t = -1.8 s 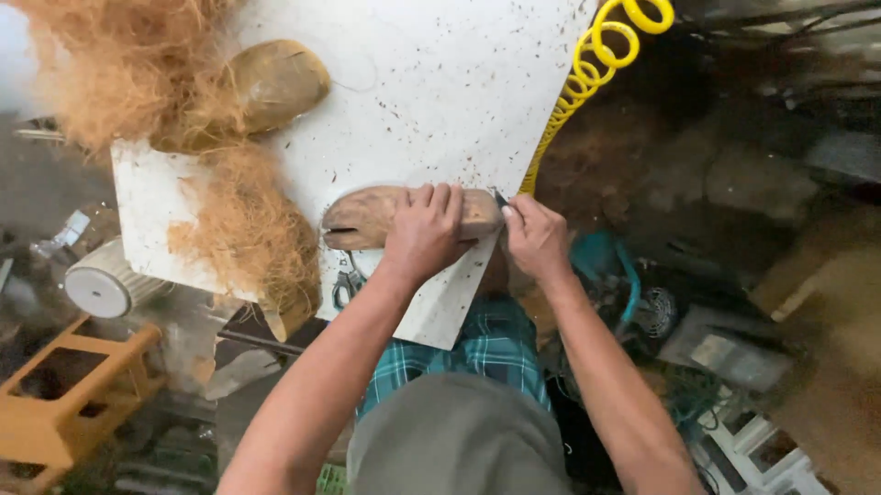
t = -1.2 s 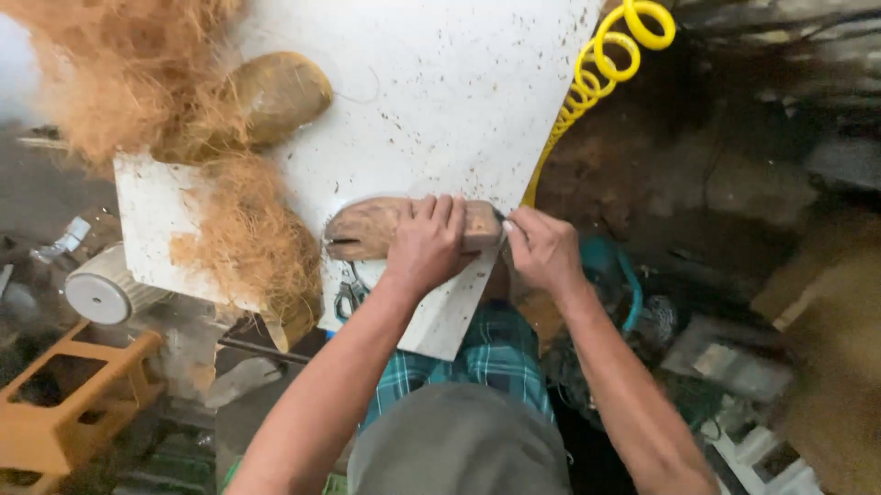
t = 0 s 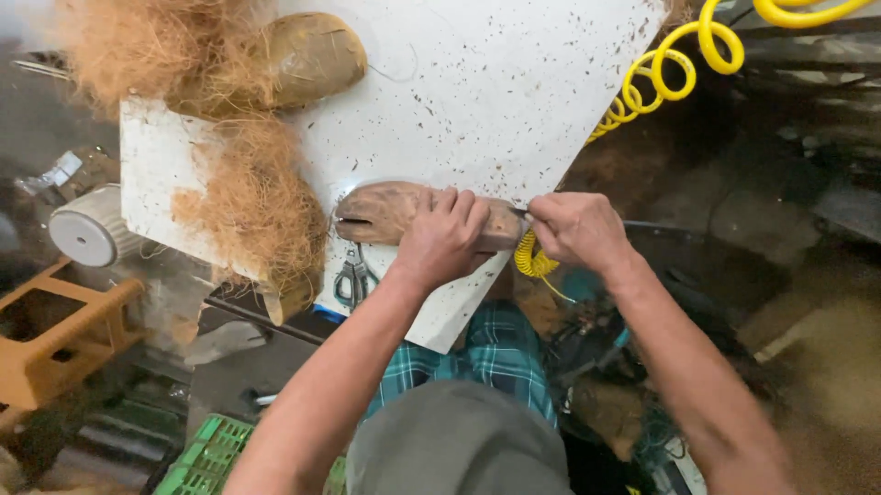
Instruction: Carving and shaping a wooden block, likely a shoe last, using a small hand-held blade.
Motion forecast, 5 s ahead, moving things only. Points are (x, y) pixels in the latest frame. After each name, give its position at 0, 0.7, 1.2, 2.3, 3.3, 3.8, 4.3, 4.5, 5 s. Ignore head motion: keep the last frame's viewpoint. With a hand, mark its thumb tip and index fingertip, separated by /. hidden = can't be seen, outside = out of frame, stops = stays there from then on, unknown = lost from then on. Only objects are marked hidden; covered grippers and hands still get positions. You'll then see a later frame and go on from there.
brown wooden shoe last with slit toe: (424, 217) (423, 217) (428, 218) (430, 218) (448, 211) (441, 207) stops
black-handled knife: (529, 216) (528, 222) (529, 240) (527, 246) (508, 166) (501, 161) (500, 165) (498, 165) (506, 159)
left hand: (487, 244)/(477, 214) (487, 240)/(476, 218) (489, 240)/(475, 220) (491, 246)/(475, 220) (479, 224)/(448, 166) stops
right hand: (537, 219)/(545, 221) (532, 228)/(529, 228) (529, 241)/(526, 244) (528, 248)/(529, 251) (516, 171)/(509, 164) (502, 163)/(488, 144) (511, 168)/(490, 150) (506, 167)/(485, 148) (513, 164)/(498, 146)

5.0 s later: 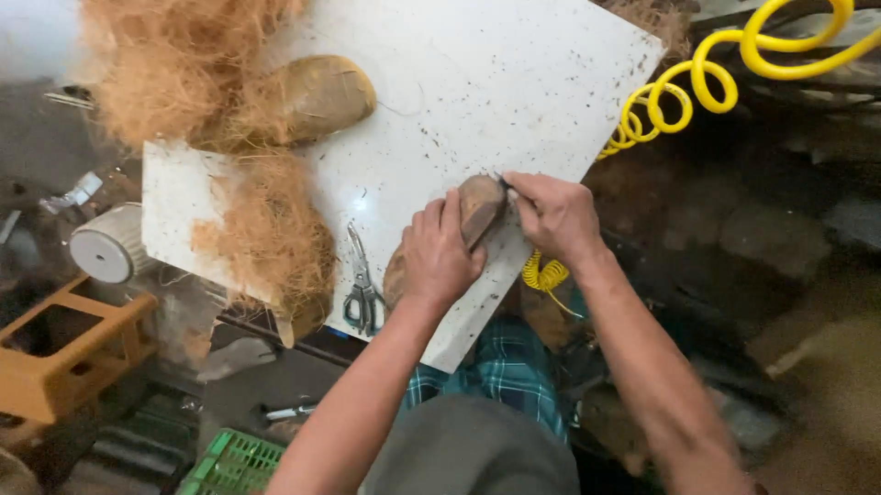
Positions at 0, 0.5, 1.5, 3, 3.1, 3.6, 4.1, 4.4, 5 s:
brown wooden shoe last with slit toe: (446, 239) (448, 238) (456, 233) (440, 249) (442, 249) (454, 248) (453, 245) (453, 247) (420, 231)
black-handled knife: (509, 190) (509, 201) (515, 205) (529, 211) (521, 208) (481, 201) (479, 199) (493, 192) (523, 190)
left hand: (480, 250)/(453, 191) (481, 249)/(452, 193) (481, 248)/(452, 195) (473, 230)/(443, 190) (469, 226)/(441, 175) (463, 213)/(453, 182) (460, 212)/(450, 182) (455, 211)/(449, 181) (398, 166)/(412, 162)
right hand: (516, 194)/(501, 177) (512, 206)/(509, 190) (517, 212)/(517, 197) (530, 217)/(526, 204) (525, 214)/(523, 193) (490, 204)/(478, 183) (487, 209)/(478, 186) (500, 198)/(493, 177) (527, 198)/(521, 187)

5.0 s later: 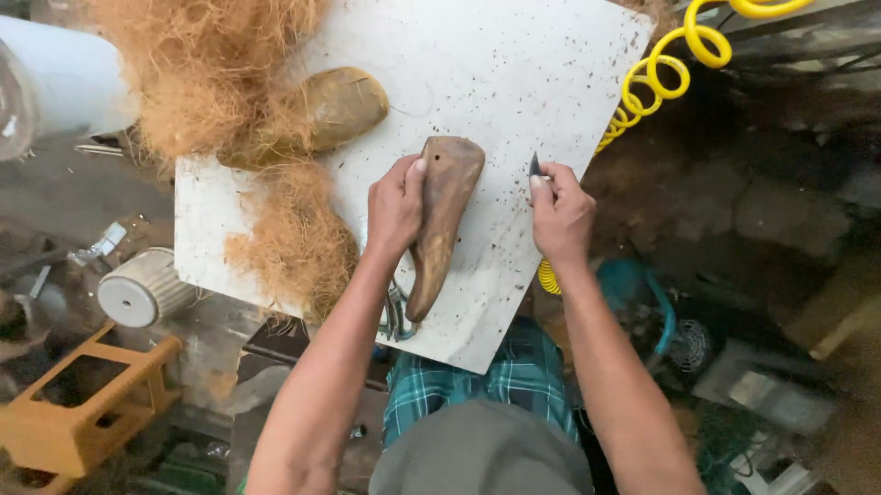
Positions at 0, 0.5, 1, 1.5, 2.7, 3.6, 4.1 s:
brown wooden shoe last with slit toe: (440, 220) (423, 208) (420, 230) (363, 302) (406, 304) (416, 297) (426, 300)
black-handled knife: (535, 172) (510, 162) (541, 251) (505, 368) (498, 238) (501, 218) (489, 258)
left hand: (417, 157)/(428, 156) (454, 229)/(395, 167) (421, 299)/(408, 279) (328, 335)/(318, 303) (379, 307)/(354, 279) (401, 298)/(389, 289) (406, 301)/(398, 297)
right hand: (540, 179)/(533, 170) (519, 168)/(508, 171) (546, 198)/(536, 186) (513, 387)/(504, 354) (508, 251)/(498, 230) (510, 228)/(505, 219) (496, 269)/(489, 260)

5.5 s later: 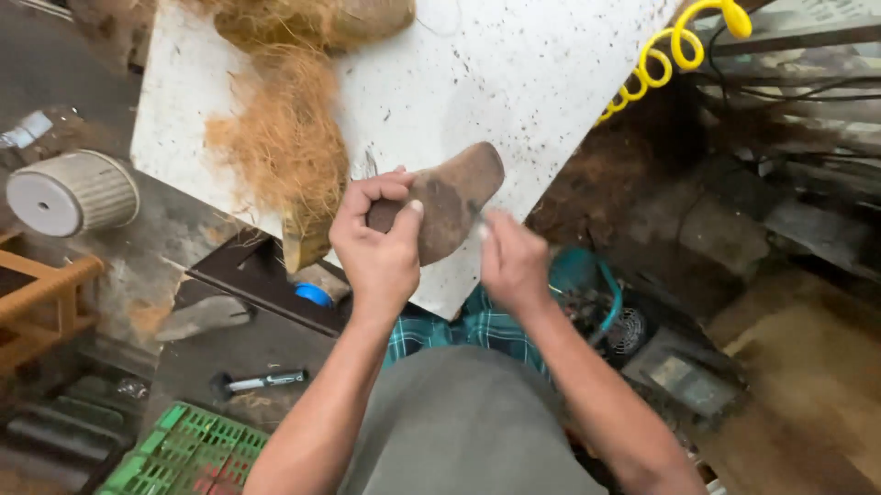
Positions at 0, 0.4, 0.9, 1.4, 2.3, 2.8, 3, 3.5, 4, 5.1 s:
brown wooden shoe last with slit toe: (440, 203) (454, 207) (447, 204) (452, 208) (451, 209) (454, 213) (457, 214) (454, 211) (423, 193) (437, 215)
black-handled knife: (479, 217) (499, 174) (485, 170) (474, 176) (497, 158) (494, 169) (502, 159) (495, 161) (532, 142) (515, 182)
left hand: (415, 202)/(405, 196) (431, 214)/(426, 212) (426, 210)/(421, 208) (432, 219)/(430, 221) (424, 222)/(419, 229) (433, 228)/(426, 236) (432, 231)/(425, 240) (430, 227)/(424, 235) (384, 183)/(364, 174) (398, 213)/(375, 222)
right hand: (482, 231)/(479, 221) (505, 187)/(504, 181) (490, 180)/(490, 174) (481, 187)/(471, 172) (503, 168)/(504, 162) (499, 179)/(497, 176) (510, 171)/(503, 160) (498, 169)/(501, 170) (534, 155)/(529, 146) (525, 193)/(519, 193)

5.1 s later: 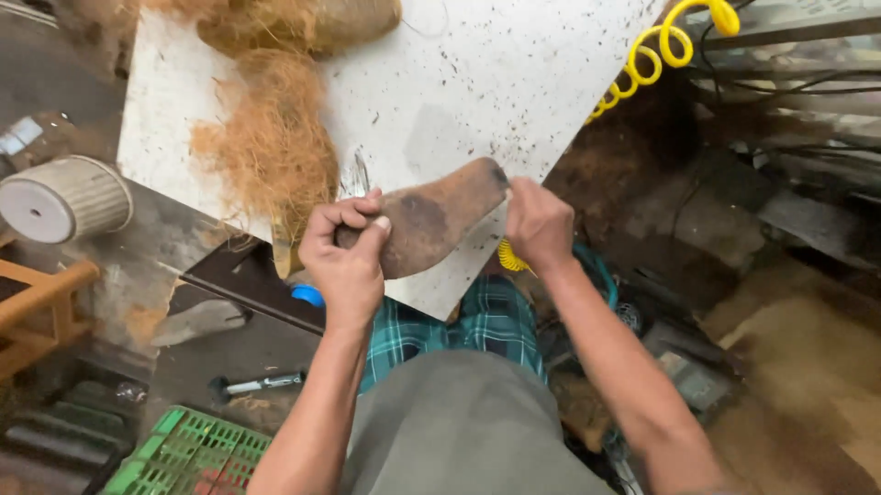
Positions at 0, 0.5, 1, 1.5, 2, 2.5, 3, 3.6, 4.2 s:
brown wooden shoe last with slit toe: (425, 220) (427, 221) (430, 221) (433, 225) (433, 223) (431, 221) (430, 175) (421, 163) (425, 154)
black-handled knife: (505, 183) (508, 192) (507, 188) (508, 186) (511, 179) (526, 156) (522, 174) (511, 176) (504, 184)
left hand: (385, 218)/(362, 228) (382, 221)/(361, 233) (389, 224)/(369, 237) (392, 223)/(373, 236) (390, 226)/(372, 236) (388, 218)/(368, 223) (377, 141)/(330, 134) (438, 153)/(374, 152) (443, 152)/(389, 142)
right hand: (515, 194)/(509, 193) (515, 205)/(510, 194) (517, 204)/(516, 205) (512, 200)/(519, 205) (523, 195)/(519, 190) (538, 170)/(535, 167) (527, 184)/(520, 184) (514, 181)/(515, 182) (509, 188)/(507, 187)

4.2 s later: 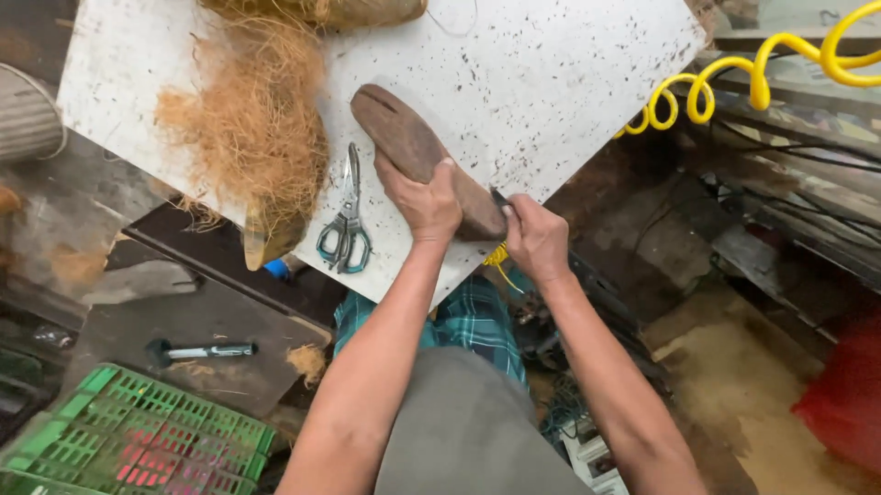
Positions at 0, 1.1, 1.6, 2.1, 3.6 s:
black-handled knife: (502, 203) (512, 210) (496, 227) (498, 219) hidden
right hand: (507, 209)/(505, 207) (515, 216)/(513, 213) (499, 234)/(497, 230) (501, 227)/(499, 224) (485, 230)/(499, 209)

